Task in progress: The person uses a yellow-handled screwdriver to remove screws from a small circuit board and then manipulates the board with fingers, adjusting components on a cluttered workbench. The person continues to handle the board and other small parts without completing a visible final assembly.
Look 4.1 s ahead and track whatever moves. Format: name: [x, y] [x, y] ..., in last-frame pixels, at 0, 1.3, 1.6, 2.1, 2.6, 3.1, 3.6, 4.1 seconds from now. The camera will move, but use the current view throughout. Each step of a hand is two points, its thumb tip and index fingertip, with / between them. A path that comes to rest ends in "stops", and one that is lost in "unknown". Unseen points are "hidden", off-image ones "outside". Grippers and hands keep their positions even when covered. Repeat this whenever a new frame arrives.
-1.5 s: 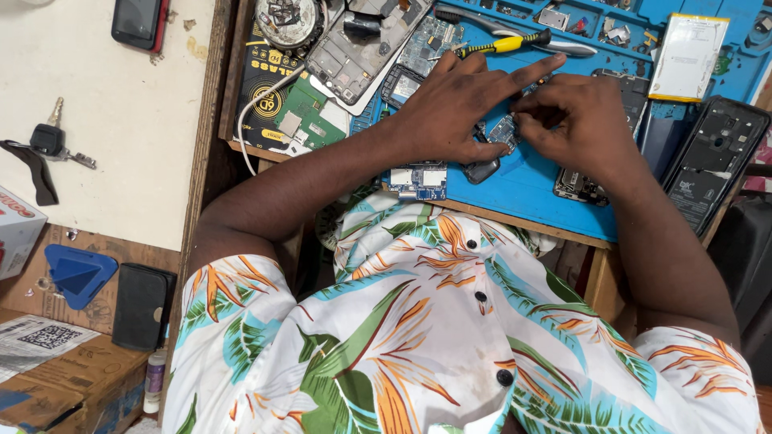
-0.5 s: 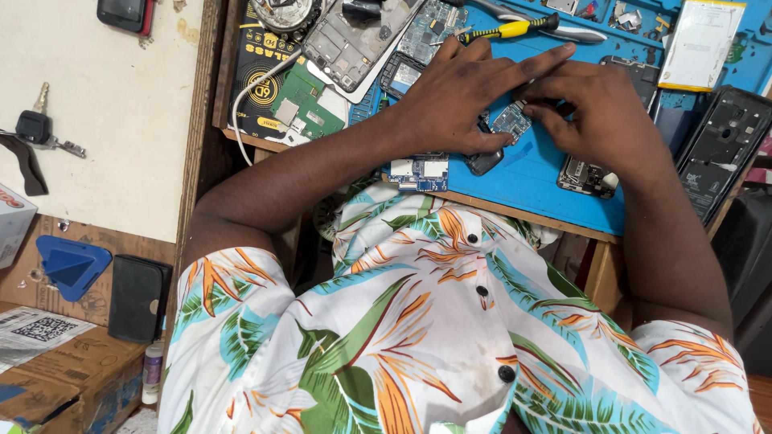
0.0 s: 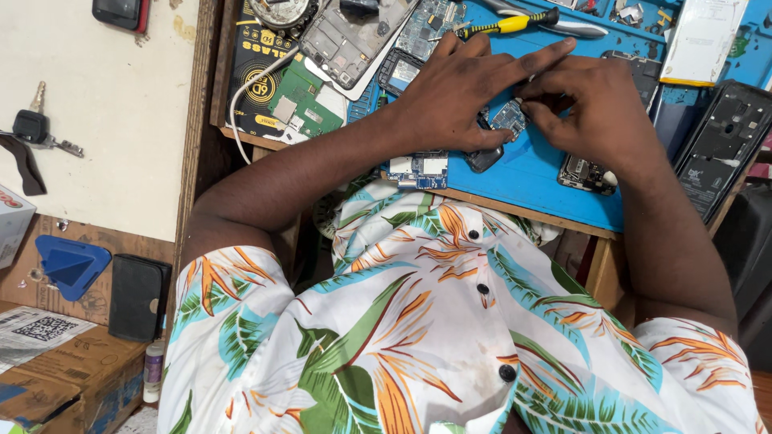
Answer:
right hand: [530, 108]/[526, 92] [530, 104]/[528, 91] [549, 94]/[550, 87] [536, 103]/[541, 91] [516, 107]/[524, 86] [574, 64]/[565, 49] [557, 89]/[550, 80] [537, 100]/[535, 84]

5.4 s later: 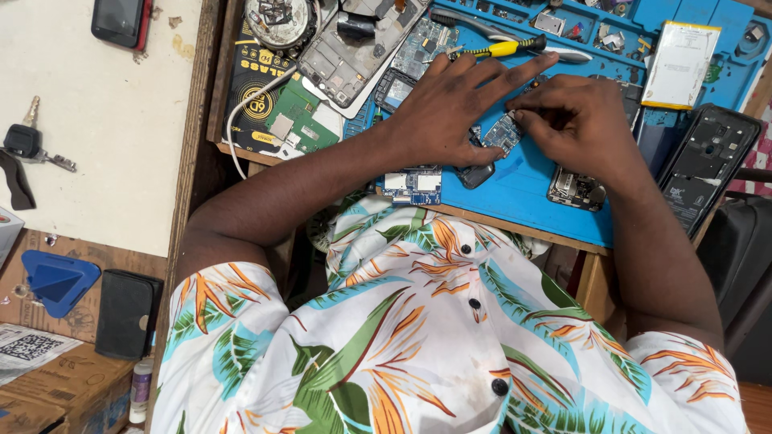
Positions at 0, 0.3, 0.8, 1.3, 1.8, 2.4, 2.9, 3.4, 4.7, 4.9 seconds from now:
left hand: [500, 159]/[542, 59] [497, 158]/[540, 61] [497, 158]/[539, 58] [501, 157]/[540, 60] [499, 155]/[540, 61] [498, 155]/[541, 60] [499, 155]/[541, 63] [500, 161]/[542, 61] [499, 156]/[556, 49] [498, 155]/[555, 51]
right hand: [523, 117]/[516, 103] [520, 116]/[518, 105] [521, 119]/[512, 109] [517, 121]/[519, 104] [514, 122]/[521, 109] [515, 124]/[519, 112] [510, 133]/[514, 114] [513, 135]/[525, 120] [531, 103]/[527, 90] [533, 105]/[528, 87]

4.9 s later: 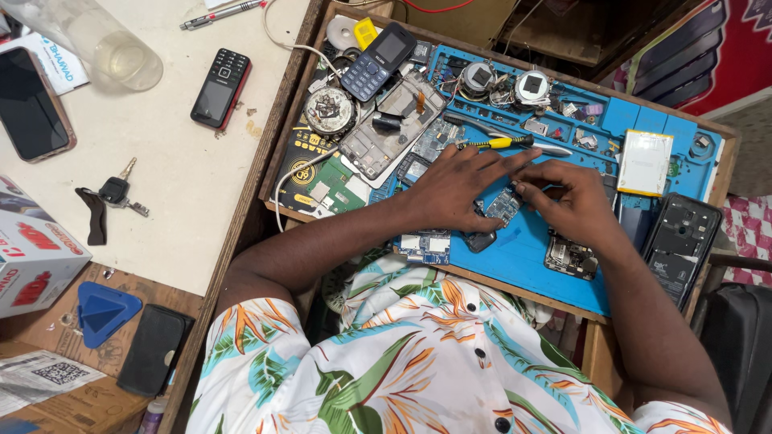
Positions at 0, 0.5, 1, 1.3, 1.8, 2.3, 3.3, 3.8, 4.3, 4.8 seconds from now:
right hand: [522, 190]/[516, 176] [519, 203]/[524, 191] [522, 202]/[523, 190] [536, 186]/[524, 169] [520, 192]/[514, 184] [512, 200]/[509, 189] [506, 194]/[506, 188] [509, 195]/[509, 187] [523, 208]/[505, 196] [505, 212]/[503, 196]

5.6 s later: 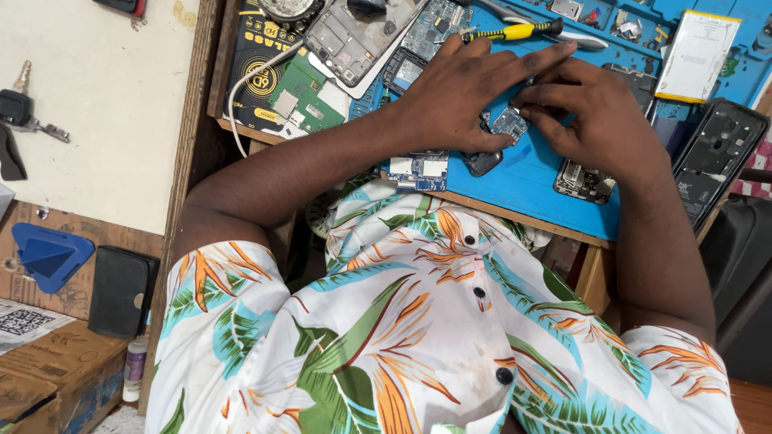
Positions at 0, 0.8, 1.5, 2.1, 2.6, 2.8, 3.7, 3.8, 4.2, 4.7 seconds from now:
left hand: [506, 146]/[558, 43] [507, 145]/[561, 46] [508, 140]/[562, 47] [503, 145]/[566, 56] [507, 143]/[565, 64] [507, 142]/[565, 70] [506, 141]/[561, 38] stops
right hand: [528, 118]/[524, 101] [559, 126]/[527, 113] [554, 123]/[523, 108] [544, 117]/[540, 107] [550, 121]/[538, 106] [554, 120]/[542, 104] [530, 122]/[515, 100] [532, 119]/[516, 98] [534, 120]/[512, 103] [532, 121]/[507, 98]

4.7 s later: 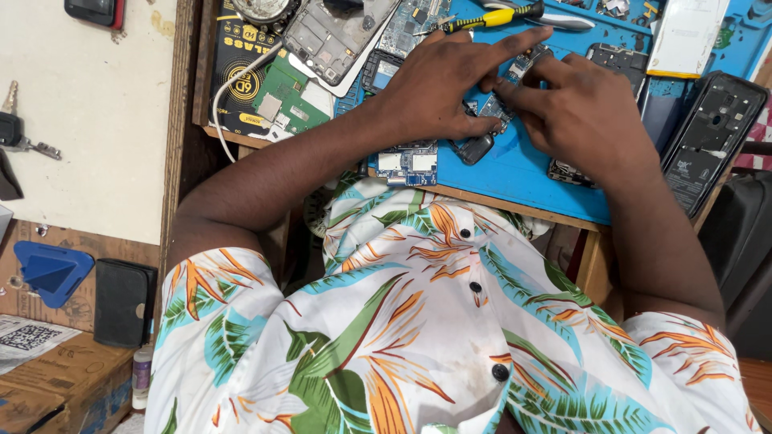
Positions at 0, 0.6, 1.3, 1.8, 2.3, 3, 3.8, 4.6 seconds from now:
left hand: [496, 129]/[545, 29] [494, 130]/[543, 26] [497, 130]/[543, 27] [491, 130]/[540, 26] [493, 130]/[520, 51] [493, 130]/[513, 59] [491, 125]/[515, 55] [497, 124]/[522, 42]
right hand: [524, 112]/[496, 89] [514, 108]/[515, 81] [509, 116]/[517, 82] [504, 105]/[515, 90] [520, 117]/[506, 101] [514, 106]/[521, 86] [515, 106]/[523, 95] [507, 106]/[521, 92]

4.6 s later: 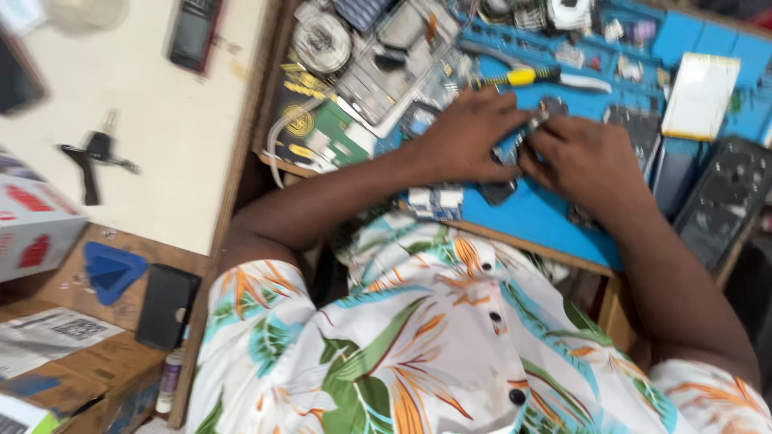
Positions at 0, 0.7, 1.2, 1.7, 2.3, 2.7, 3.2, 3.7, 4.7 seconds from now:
right hand: [524, 156]/[537, 144] [526, 161]/[536, 151] [528, 158]/[537, 143] [523, 156]/[533, 146] [521, 151]/[526, 137] [538, 169]/[523, 148] [562, 183]/[522, 154] [544, 173]/[528, 146] [538, 170]/[525, 151]

